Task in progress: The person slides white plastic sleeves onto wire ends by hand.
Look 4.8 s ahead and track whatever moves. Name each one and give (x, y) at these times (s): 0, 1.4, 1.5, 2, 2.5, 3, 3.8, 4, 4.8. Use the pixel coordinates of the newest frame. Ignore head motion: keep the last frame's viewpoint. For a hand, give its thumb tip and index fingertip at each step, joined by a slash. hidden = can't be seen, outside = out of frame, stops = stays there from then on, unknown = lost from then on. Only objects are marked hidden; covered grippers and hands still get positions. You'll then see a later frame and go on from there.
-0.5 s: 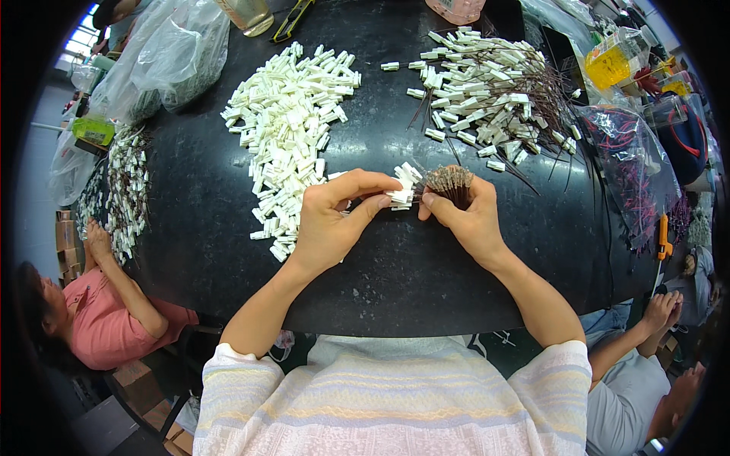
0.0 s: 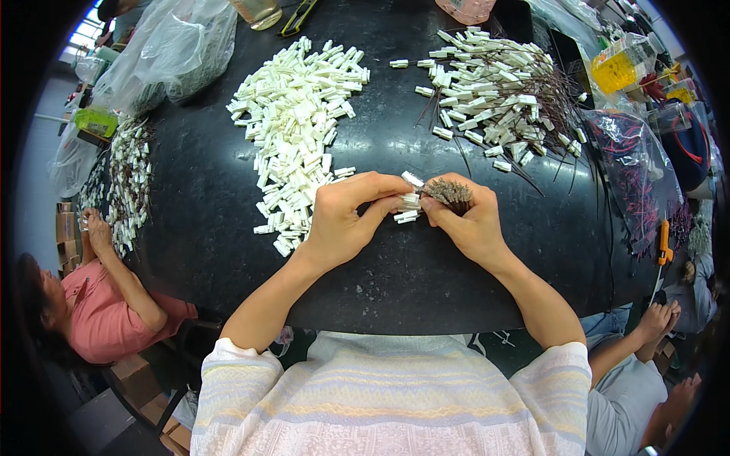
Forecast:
white plastic sleeve: hidden (392, 180) (392, 181) (401, 188) (409, 194) (404, 196) hidden hidden hidden
white plastic sleeve: hidden (352, 142) (352, 142) (352, 142) (352, 142) (352, 142) (370, 156) (399, 186) hidden
left hand: (398, 202)/(405, 188) (392, 189)/(397, 173) (386, 189)/(391, 173) (388, 193)/(398, 180) (390, 198)/(404, 190) (402, 201)/(407, 183) (358, 156)/(364, 147) (382, 188)/(388, 177) (343, 154)/(361, 138)

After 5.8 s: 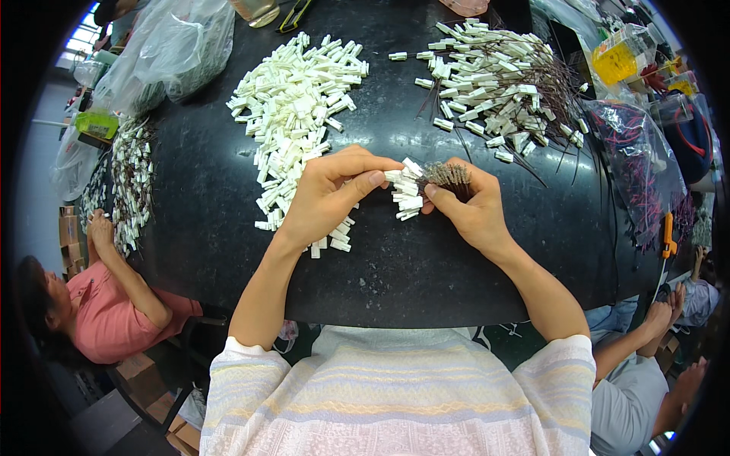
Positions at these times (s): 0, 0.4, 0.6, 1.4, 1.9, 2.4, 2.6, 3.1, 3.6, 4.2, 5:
bundle of brown wires: (446, 178) (447, 183) (446, 188) (447, 182) (440, 188) (440, 192) (438, 191) (442, 186) (448, 176) (444, 180) (447, 185)
white plastic sleeve: (392, 176) (402, 188) (407, 193) hidden hidden hidden hidden hidden hidden hidden hidden
white plastic sleeve: hidden hidden hidden (392, 172) (395, 181) (401, 185) (405, 189) (411, 189) hidden hidden hidden
white plastic sleeve: hidden hidden hidden hidden hidden hidden hidden hidden (339, 124) (408, 176) (412, 193)
left hand: (382, 179)/(396, 168) (391, 190)/(404, 179) (394, 195)/(401, 187) (379, 178)/(385, 165) (377, 185)/(387, 172) (383, 187)/(394, 178) (389, 189)/(403, 183) (391, 190)/(407, 180) (335, 127)/(336, 116) (400, 182)/(408, 168) (403, 198)/(412, 185)

